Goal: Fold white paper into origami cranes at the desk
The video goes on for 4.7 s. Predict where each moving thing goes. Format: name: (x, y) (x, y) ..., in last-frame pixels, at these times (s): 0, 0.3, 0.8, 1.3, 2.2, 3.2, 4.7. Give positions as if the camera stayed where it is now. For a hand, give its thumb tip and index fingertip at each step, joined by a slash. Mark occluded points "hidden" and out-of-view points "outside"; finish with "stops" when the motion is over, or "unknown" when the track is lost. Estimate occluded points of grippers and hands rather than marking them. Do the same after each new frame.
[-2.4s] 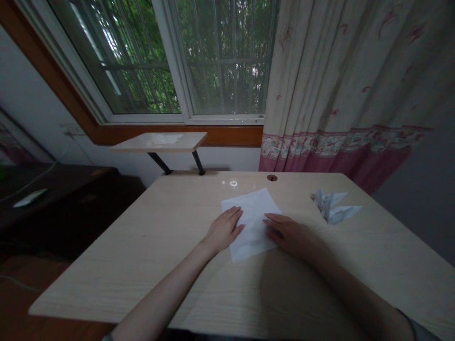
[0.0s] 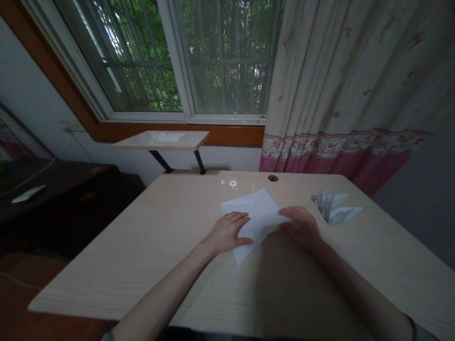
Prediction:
left hand: (253, 242)/(252, 220) (244, 227)/(252, 219) (246, 225)/(250, 226) (253, 240)/(248, 242) (252, 241)/(249, 228) (256, 243)/(256, 224) (256, 244)/(260, 232)
right hand: (280, 222)/(277, 214) (279, 220)/(283, 222) (277, 225)/(285, 227) (272, 220)/(276, 210) (278, 225)/(266, 223) (273, 224)/(268, 209) (273, 222)/(274, 225)

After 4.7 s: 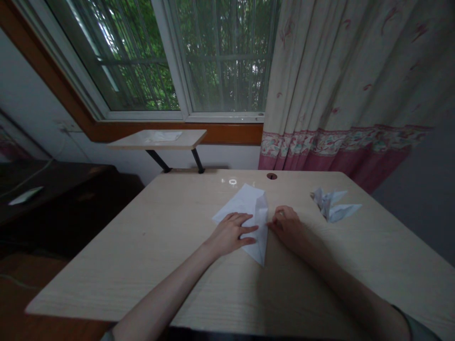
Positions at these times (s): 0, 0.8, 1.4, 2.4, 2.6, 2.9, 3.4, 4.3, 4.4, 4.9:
left hand: (255, 243)/(259, 230) (252, 238)/(258, 230) (251, 238)/(258, 230) (251, 237)/(258, 230) (251, 237)/(258, 229) (251, 237)/(257, 229) (251, 238)/(258, 229) (250, 237)/(257, 229) (251, 237)/(257, 229) (250, 234)/(258, 227)
right hand: (272, 221)/(273, 223) (271, 226)/(274, 230) (270, 236)/(268, 234) (267, 252)/(273, 252) (267, 256)/(273, 255) (267, 263)/(272, 259) (265, 246)/(269, 250) (272, 225)/(271, 229) (272, 225)/(270, 228) (280, 221)/(274, 211)

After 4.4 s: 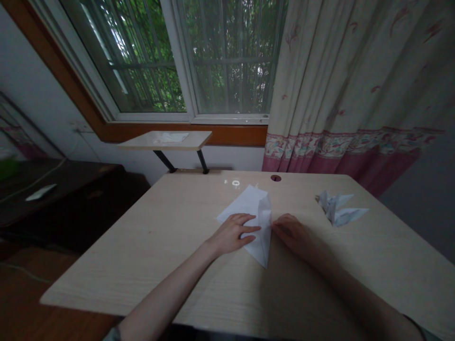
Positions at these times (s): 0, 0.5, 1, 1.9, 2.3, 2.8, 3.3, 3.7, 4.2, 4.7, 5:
white origami paper: (253, 215) (255, 216) (254, 217) (255, 214) (255, 211) (254, 206) (257, 206) (254, 207) (257, 206) (258, 208) (258, 210)
left hand: (254, 239)/(261, 230) (254, 235)/(262, 228) (259, 249)/(263, 236) (264, 267)/(265, 246) (257, 241)/(258, 240) (245, 215)/(243, 217) (241, 218)/(244, 211) (255, 242)/(265, 242) (254, 232)/(264, 219) (255, 232)/(262, 221) (256, 234)/(262, 227)
right hand: (276, 227)/(274, 230) (284, 223)/(279, 213) (282, 220)/(275, 219) (276, 225)/(268, 216) (277, 225)/(269, 217) (276, 223)/(272, 219) (277, 220)/(276, 227) (277, 221)/(277, 228) (280, 222)/(276, 225) (276, 223)/(275, 228) (276, 225)/(271, 222)

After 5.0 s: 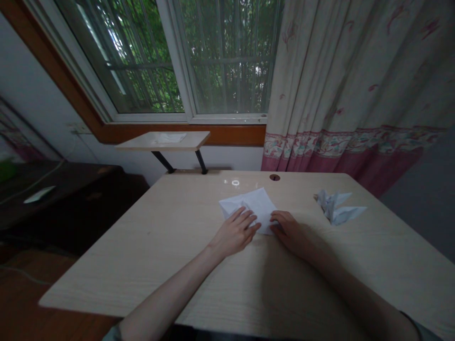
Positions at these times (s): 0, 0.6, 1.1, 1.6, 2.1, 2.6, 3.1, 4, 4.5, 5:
white origami paper: (257, 209) (257, 210) (260, 210) (267, 218) stops
left hand: (255, 234)/(261, 226) (252, 232)/(259, 228) (252, 230)/(257, 225) (250, 235)/(261, 231) (249, 235)/(258, 235) (248, 227)/(253, 226) (248, 223)/(246, 222) (246, 226)/(244, 224) (249, 232)/(244, 227) (252, 241)/(246, 231)
right hand: (275, 224)/(269, 222) (275, 229)/(265, 222) (272, 233)/(265, 227) (275, 234)/(271, 238) (275, 233)/(263, 232) (270, 235)/(260, 231) stops

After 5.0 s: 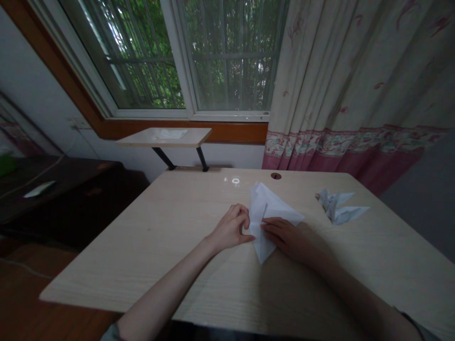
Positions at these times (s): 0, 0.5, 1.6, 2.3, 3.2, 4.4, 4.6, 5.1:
white origami paper: (269, 217) (269, 217) (270, 217) (269, 217) (266, 215) (262, 216) (262, 215) (262, 211)
left hand: (253, 239)/(247, 229) (255, 251)/(245, 236) (260, 266)/(246, 244) (249, 234)/(258, 229) (252, 229)/(253, 225) (259, 239)/(258, 232) (259, 237)/(255, 228) (261, 249)/(255, 219)
right hand: (270, 235)/(259, 228) (274, 233)/(260, 228) (274, 234)/(260, 228) (275, 234)/(261, 227) (275, 234)/(261, 229) (279, 224)/(270, 217) (279, 224)/(270, 218) (275, 227)/(268, 220)

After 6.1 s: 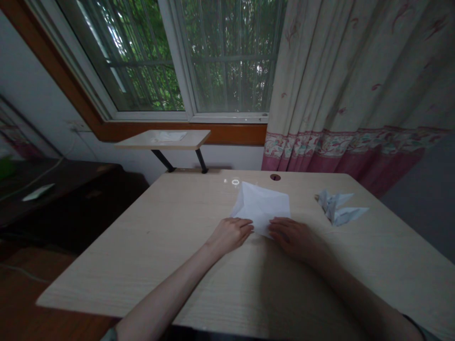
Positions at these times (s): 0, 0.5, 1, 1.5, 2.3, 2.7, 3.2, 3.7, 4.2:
left hand: (252, 232)/(253, 229) (248, 225)/(248, 223) (252, 226)/(252, 224) (255, 237)/(257, 223) (254, 236)/(258, 220) (258, 240)/(256, 219) (260, 244)/(256, 221) (261, 245)/(258, 230) (257, 237)/(261, 232)
right hand: (274, 233)/(268, 228) (276, 228)/(272, 221) (278, 219)/(284, 202) (278, 219)/(293, 202) (276, 221)/(273, 209) (275, 221)/(272, 206) (276, 222)/(269, 208) (278, 220)/(279, 200) (275, 223)/(279, 199)

